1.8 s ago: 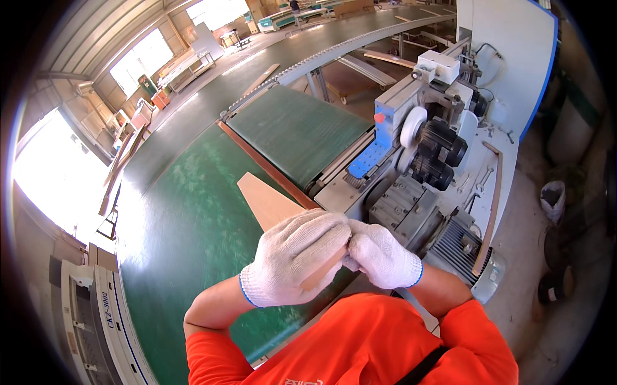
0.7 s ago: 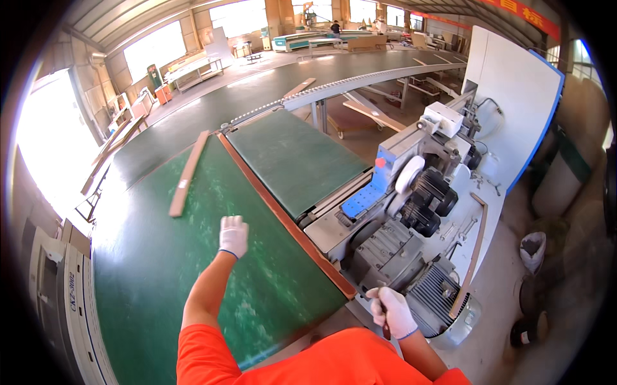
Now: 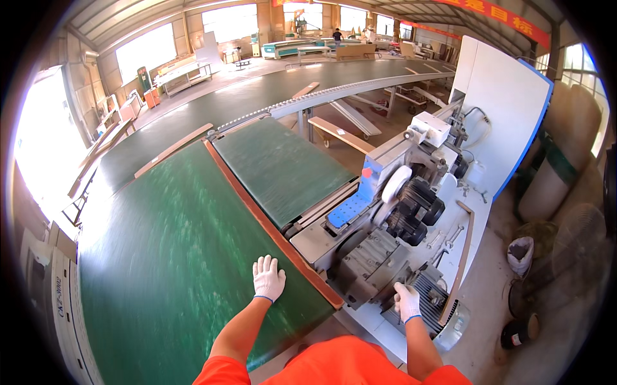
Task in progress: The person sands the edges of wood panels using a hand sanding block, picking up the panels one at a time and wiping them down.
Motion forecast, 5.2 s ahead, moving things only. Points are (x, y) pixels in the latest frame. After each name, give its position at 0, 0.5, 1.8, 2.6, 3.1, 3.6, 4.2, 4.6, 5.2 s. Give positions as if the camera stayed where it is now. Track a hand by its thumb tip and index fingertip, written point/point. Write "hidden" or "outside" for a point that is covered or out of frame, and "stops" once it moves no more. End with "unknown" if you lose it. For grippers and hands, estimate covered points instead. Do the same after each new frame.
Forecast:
long tan wood panel: (341, 134) (341, 134) (341, 134) (298, 227) (292, 274) (234, 274) (250, 262) (213, 259) (174, 204)
flat dark sanding/scraping tool: (402, 300) (403, 307) (404, 309) (387, 303) (322, 266) (293, 294) (303, 291) (348, 262) (368, 304)
left hand: (280, 272)/(274, 260) (268, 271)/(261, 260) (319, 244)/(312, 223) (350, 259)/(344, 223) (308, 274)/(285, 262) (275, 310)/(292, 289) (290, 298)/(303, 274) (315, 294)/(302, 286) (228, 239)/(227, 229)
right hand: (396, 284)/(396, 289) (402, 287)/(402, 291) (404, 288)/(403, 295) (391, 277)/(382, 283) (308, 276)/(287, 262) (285, 303)/(268, 290) (302, 283)/(287, 283) (358, 240)/(331, 257) (379, 277)/(358, 289)

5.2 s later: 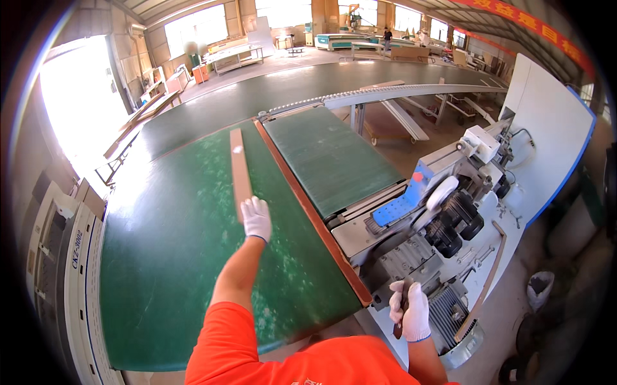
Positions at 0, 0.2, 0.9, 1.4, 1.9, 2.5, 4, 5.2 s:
long tan wood panel: (240, 173) (219, 128) (219, 128) (219, 128) (219, 128) (219, 128) (219, 128) hidden
extra-long tan wood panel: hidden hidden hidden hidden hidden hidden (376, 235) (335, 253)
flat dark sanding/scraping tool: (402, 306) (399, 311) (429, 312) (429, 313) (425, 313) (426, 313) (427, 312) (439, 293)
left hand: (274, 218)/(275, 208) (291, 227)/(285, 215) (295, 250)/(283, 239) (292, 251)/(281, 240) (284, 251)/(276, 240) (286, 247)/(278, 237) (332, 261)/(321, 242) (337, 266)/(326, 243)
right hand: (419, 282)/(396, 290) (394, 292)/(388, 295) (434, 290)/(434, 295) (433, 291)/(433, 296) (429, 292)/(428, 297) (430, 293)/(428, 299) (431, 293)/(430, 297) (434, 294)/(442, 290)

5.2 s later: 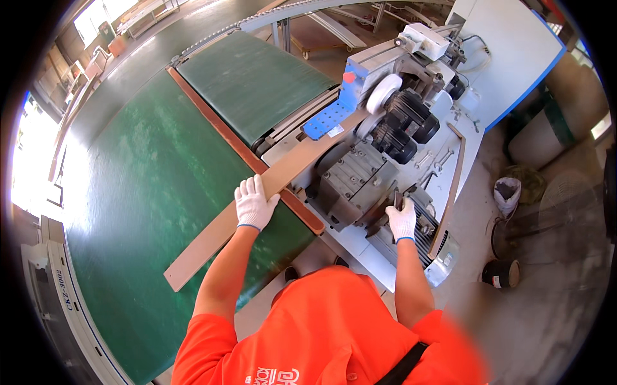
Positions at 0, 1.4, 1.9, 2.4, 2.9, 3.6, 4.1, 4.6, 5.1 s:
extra-long tan wood panel: (270, 183) (251, 244) (198, 245) (225, 229) (250, 251) (258, 216) (252, 201) (219, 233) (190, 239)
flat dark sanding/scraping tool: (398, 204) (412, 233) hidden hidden hidden hidden hidden hidden hidden
left hand: (276, 196)/(257, 175) (214, 301)/(205, 269) (163, 274)/(153, 253) (185, 241)/(173, 231) (203, 238)/(194, 238) (331, 229)/(330, 234) (352, 249)/(322, 227) (186, 220)/(176, 211) (184, 219)/(174, 216)
right hand: (392, 206)/(401, 200) (359, 185)/(361, 179) (401, 172)/(390, 154) (511, 187)/(513, 174) (508, 212)/(500, 218) (525, 232)/(518, 238) (530, 241)/(505, 239) (559, 314)/(545, 298) (536, 366)/(534, 343)

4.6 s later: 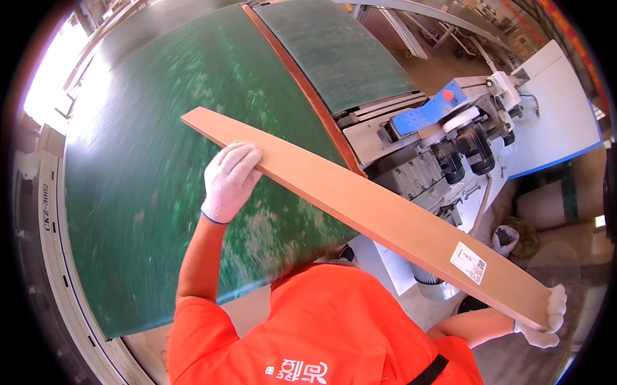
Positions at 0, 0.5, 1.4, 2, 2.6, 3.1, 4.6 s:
extra-long tan wood panel: (366, 204) (349, 204) (234, 140) (163, 49) stops
notched tan wood panel: hidden (409, 132) (409, 132) (409, 132) (364, 176) (331, 205) (497, 268)
left hand: (259, 169)/(258, 155) (257, 168)/(253, 160) (358, 255)/(364, 248) (141, 198)/(135, 189) (300, 247)/(288, 212) (272, 283)/(260, 249) (405, 303)/(387, 250)
right hand: (548, 338)/(543, 322) (538, 364)/(544, 342) (350, 312)/(372, 275) (349, 238)/(358, 237) (295, 228)/(302, 200) (364, 176)/(383, 155) (444, 254)/(427, 229)

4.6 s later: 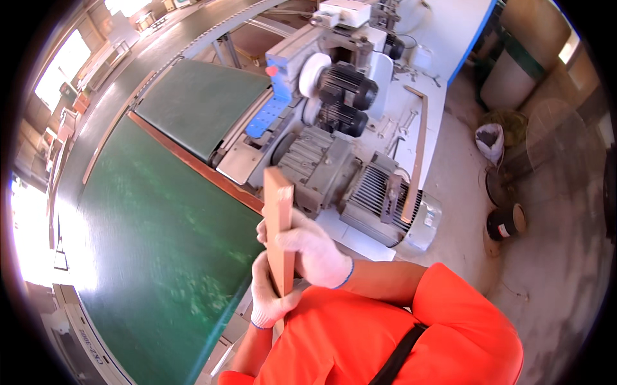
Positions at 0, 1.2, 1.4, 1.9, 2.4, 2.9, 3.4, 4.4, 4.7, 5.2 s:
notched tan wood panel: (280, 236) (273, 243) (268, 251) (260, 262) (276, 265) (253, 245) (210, 256) (128, 250) (118, 239) (116, 231)
notched tan wood panel: hidden (289, 113) (289, 113) (289, 113) (289, 113) (289, 113) (289, 113) (186, 174) (183, 175) (205, 210)
flat dark sanding/scraping tool: (391, 197) (340, 213) (310, 239) (316, 246) (333, 255) (323, 248) (293, 248) (243, 159) (248, 188) (259, 235)
small strip of edge banding: hidden hidden hidden hidden (323, 222) (316, 216) (266, 223) hidden hidden hidden
left hand: (300, 295)/(277, 250) (279, 258)/(283, 234) (276, 261)/(286, 230) (292, 267)/(300, 231) (329, 261)/(313, 209) (323, 249)/(296, 205) (305, 245)/(262, 210) (212, 272)/(204, 244) (186, 254)/(180, 244) (182, 223)/(183, 224)
right hand: (282, 235)/(265, 218) (351, 233)/(336, 204) (328, 250)/(308, 224) (343, 247)/(316, 225) (344, 252)/(333, 236) (337, 244)/(328, 231) (309, 241)/(303, 227) (251, 188)/(254, 166) (239, 196)/(241, 174) (264, 252)/(272, 230)

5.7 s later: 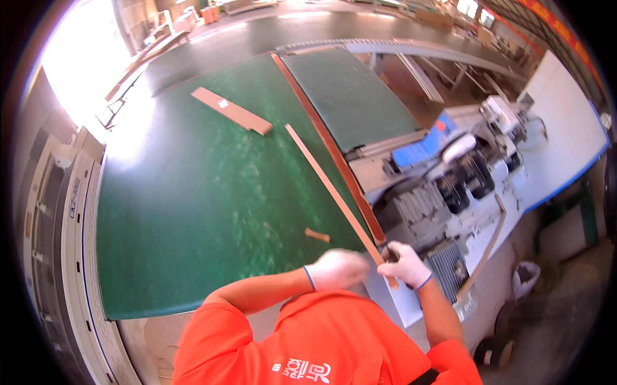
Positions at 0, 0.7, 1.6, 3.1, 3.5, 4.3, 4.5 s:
notched tan wood panel: (339, 200) (366, 261) (386, 273) (385, 266) (383, 263) (362, 241) (274, 250)
flat dark sanding/scraping tool: (389, 255) (464, 283) (407, 286) (390, 291) (387, 289) (370, 268) (423, 240)
small strip of edge banding: hidden hidden (416, 260) (400, 262) (394, 261) (362, 258) (408, 221)
left hand: (358, 274)/(365, 265) (374, 282)/(378, 234) (386, 301)/(374, 257) (383, 294)/(393, 247) (379, 286)/(381, 238) (359, 271)/(349, 223) (331, 262)/(339, 227)
right hand: (379, 271)/(382, 260) (456, 270)/(462, 255) (408, 286)/(410, 281) (388, 292)/(390, 281) (387, 291)/(392, 284) (372, 256)/(373, 252) (409, 235)/(411, 237)

